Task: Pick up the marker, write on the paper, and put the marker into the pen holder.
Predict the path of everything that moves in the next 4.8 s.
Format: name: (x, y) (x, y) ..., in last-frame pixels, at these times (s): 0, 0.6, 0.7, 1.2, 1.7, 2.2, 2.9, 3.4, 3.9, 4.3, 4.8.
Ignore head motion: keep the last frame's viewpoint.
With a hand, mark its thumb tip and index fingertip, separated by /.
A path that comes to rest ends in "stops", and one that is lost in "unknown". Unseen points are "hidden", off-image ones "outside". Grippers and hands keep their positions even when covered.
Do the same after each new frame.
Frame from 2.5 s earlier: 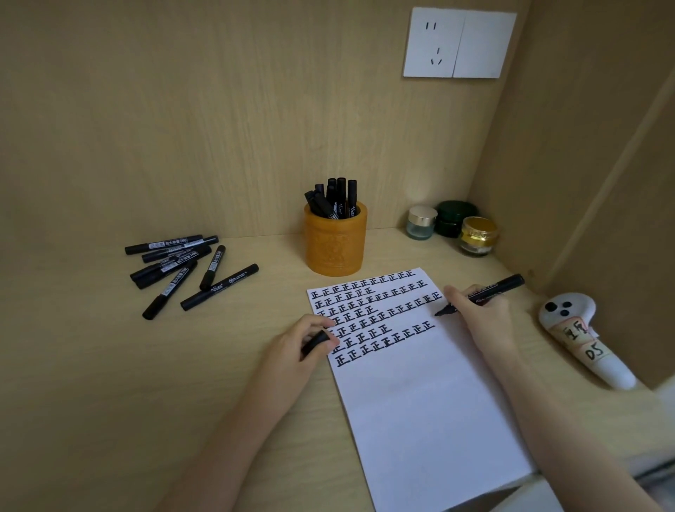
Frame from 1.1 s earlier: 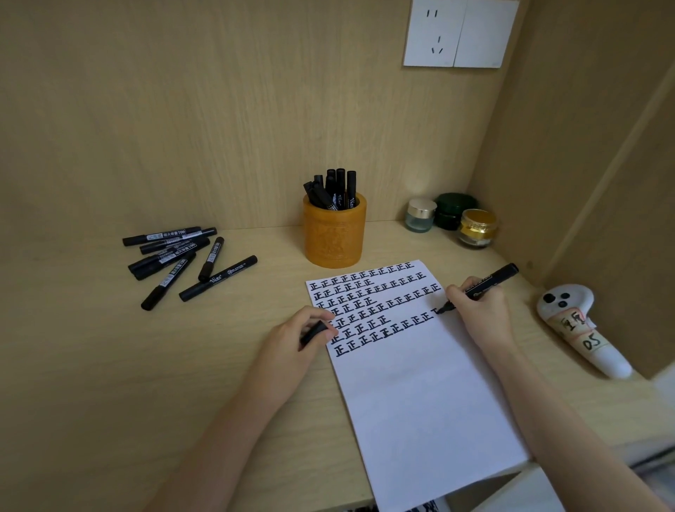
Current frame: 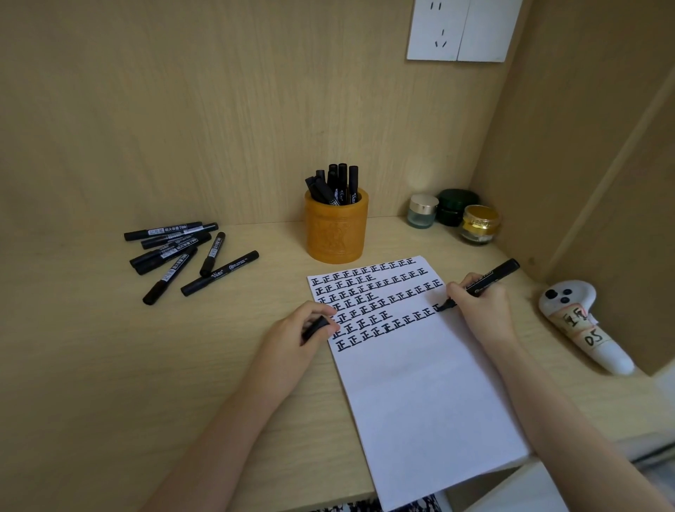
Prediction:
black marker: (480, 284) (485, 283) (485, 283) (480, 271) (392, 282) (362, 288) (331, 286) (333, 255) (362, 156) (349, 182) (351, 183)
black marker: (220, 272) (220, 272) (220, 272) (220, 272) (220, 272) (220, 272) (220, 272) (220, 272) (220, 272) (223, 268) (234, 267)
left hand: (337, 325)/(339, 312) (336, 326)/(339, 313) (337, 326)/(340, 312) (340, 327)/(331, 307) (343, 323)/(339, 304) (339, 321)/(337, 299) (319, 298)/(321, 282) (314, 280)/(310, 266) (230, 283)/(236, 264) (224, 283)/(218, 262) (232, 275)/(229, 263)
right hand: (450, 286)/(456, 300) (455, 285)/(463, 298) (457, 284)/(466, 297) (450, 251)/(443, 270) (365, 267)/(384, 288) (338, 278)/(358, 297) (361, 250)/(368, 255) (329, 265)/(332, 251) (359, 163)/(376, 114) (351, 182)/(349, 159) (355, 214)/(358, 188)

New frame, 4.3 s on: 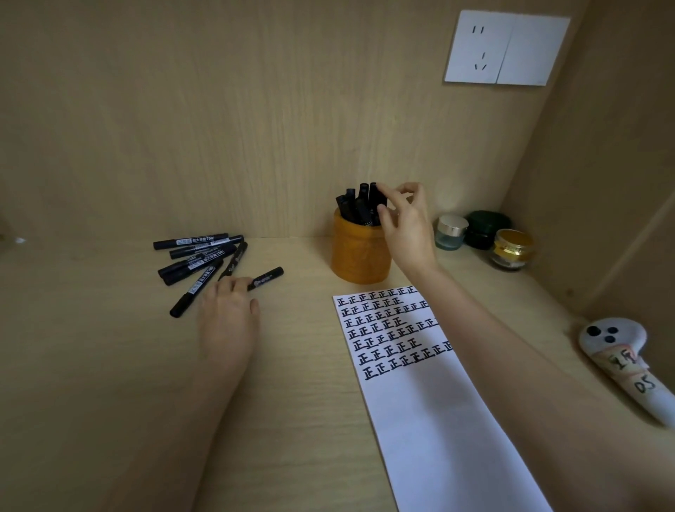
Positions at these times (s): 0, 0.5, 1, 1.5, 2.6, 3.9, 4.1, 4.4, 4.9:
black marker: (250, 285) (262, 285) (371, 304) (391, 322) (535, 315) stops
left hand: (249, 298)/(244, 277) (258, 292)/(255, 279) (355, 316)/(360, 325) (377, 334)/(381, 354) (370, 358)/(373, 345) stops
right hand: (383, 203)/(381, 180) (387, 237)/(392, 210) (353, 289)/(351, 308) (374, 306)/(369, 327) (488, 299)/(495, 322) (490, 305)/(493, 326) stops

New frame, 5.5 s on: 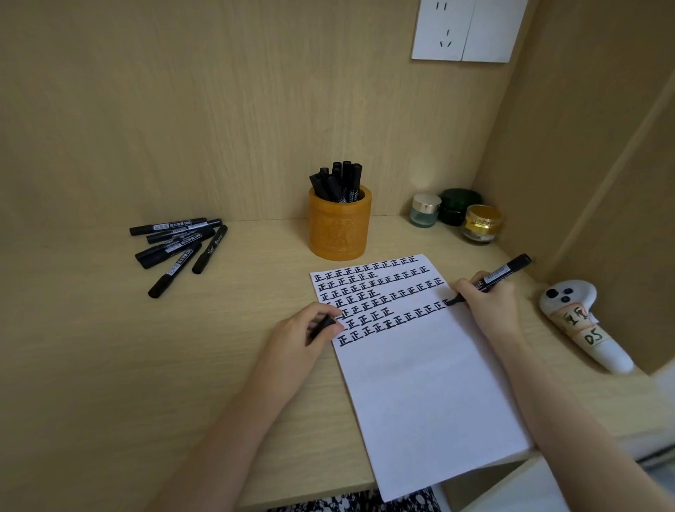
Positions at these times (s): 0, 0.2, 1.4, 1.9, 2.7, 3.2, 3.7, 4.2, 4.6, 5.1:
black marker: (490, 279) (492, 279) (480, 272) (405, 284) (364, 288) (340, 284) (328, 265) (367, 158) (361, 181) (362, 180)
left hand: (344, 324)/(345, 314) (344, 325)/(345, 314) (345, 330)/(333, 308) (345, 322)/(337, 304) (343, 320)/(335, 308) (323, 297)/(324, 290) (317, 265)/(321, 271) (292, 278)/(303, 280) (275, 271)/(287, 273) (226, 276)/(231, 265)
right hand: (459, 283)/(467, 295) (461, 283)/(464, 295) (448, 253)/(438, 273) (376, 269)/(398, 291) (336, 279)/(354, 298) (365, 257)/(382, 247) (326, 274)/(327, 258) (367, 150)/(379, 110) (359, 177)/(356, 164) (354, 212)/(350, 193)

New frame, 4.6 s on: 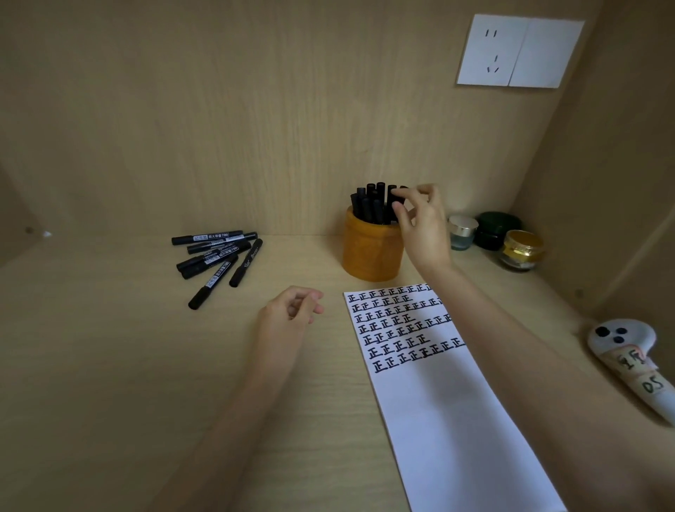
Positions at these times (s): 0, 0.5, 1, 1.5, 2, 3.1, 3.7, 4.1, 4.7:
black marker: (213, 282) (213, 282) (215, 279) (253, 266) (372, 345) (429, 352) (431, 358) stops
left hand: (313, 292)/(324, 294) (263, 292)/(268, 281) (213, 296)/(199, 278) (236, 295)/(242, 280) (355, 358)/(355, 375) (375, 404)/(391, 388) stops
right hand: (399, 200)/(397, 186) (394, 236)/(391, 216) (350, 301)/(336, 302) (345, 312)/(336, 313) (351, 336)/(358, 357) (395, 336)/(406, 361) (397, 349)/(406, 368) (402, 347)/(411, 365) (402, 357)/(413, 370)

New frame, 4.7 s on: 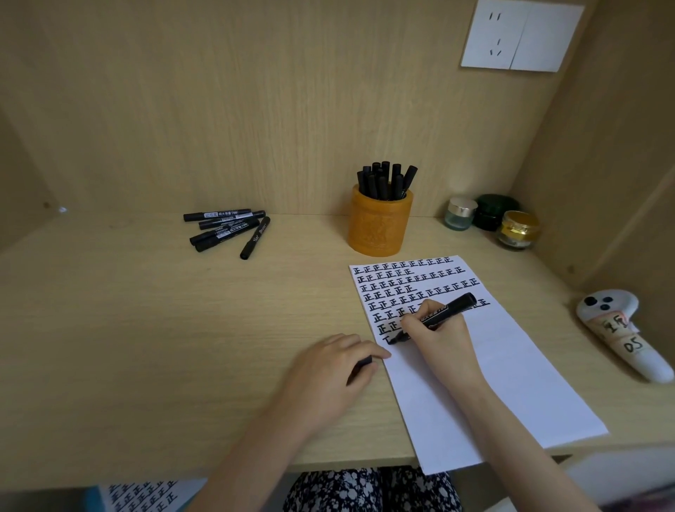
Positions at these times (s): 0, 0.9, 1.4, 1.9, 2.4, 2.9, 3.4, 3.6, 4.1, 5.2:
black marker: (433, 318) (432, 319) (430, 319) (448, 316) (436, 307) (399, 313) (387, 306) (383, 300) (363, 288) (405, 178)
left hand: (382, 358)/(395, 347) (381, 359)/(395, 347) (380, 358)/(395, 349) (382, 358)/(396, 347) (372, 343)/(363, 311) (370, 343)/(362, 327) (365, 333)/(358, 323) (363, 322)/(355, 313) (355, 276)/(355, 278) (336, 258)/(346, 261)
right hand: (404, 320)/(415, 330) (401, 321)/(410, 332) (399, 322)/(410, 333) (415, 312)/(424, 326) (414, 282)/(422, 308) (383, 293)/(402, 317) (365, 291)/(383, 308) (366, 276)/(385, 306) (353, 295)/(361, 283) (401, 176)/(399, 174)

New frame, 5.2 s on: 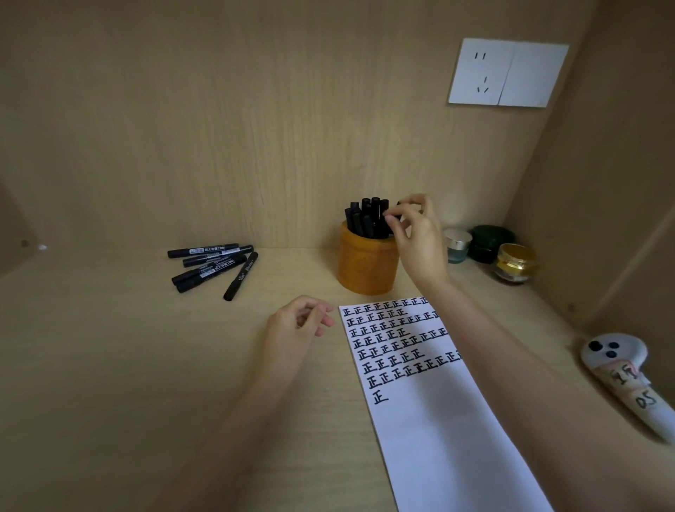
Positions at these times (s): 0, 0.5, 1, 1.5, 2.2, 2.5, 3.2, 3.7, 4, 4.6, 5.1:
black marker: (241, 276) (241, 276) (251, 280) (370, 335) (388, 354) (441, 342) (437, 360) stops
left hand: (322, 304)/(332, 307) (252, 291)/(250, 276) (236, 294)/(230, 285) (339, 362)/(353, 352) (376, 373)/(376, 388) (345, 381)/(361, 364) (373, 438)/(388, 412) stops
right hand: (390, 215)/(388, 212) (375, 273)/(366, 270) (372, 297)/(360, 295) (348, 312)/(351, 327) (370, 334)/(383, 362) (428, 318)/(406, 331) (400, 351)/(410, 375) (405, 351)/(417, 377) (403, 354)/(418, 379) (407, 354)/(423, 380) (401, 357)/(416, 380)

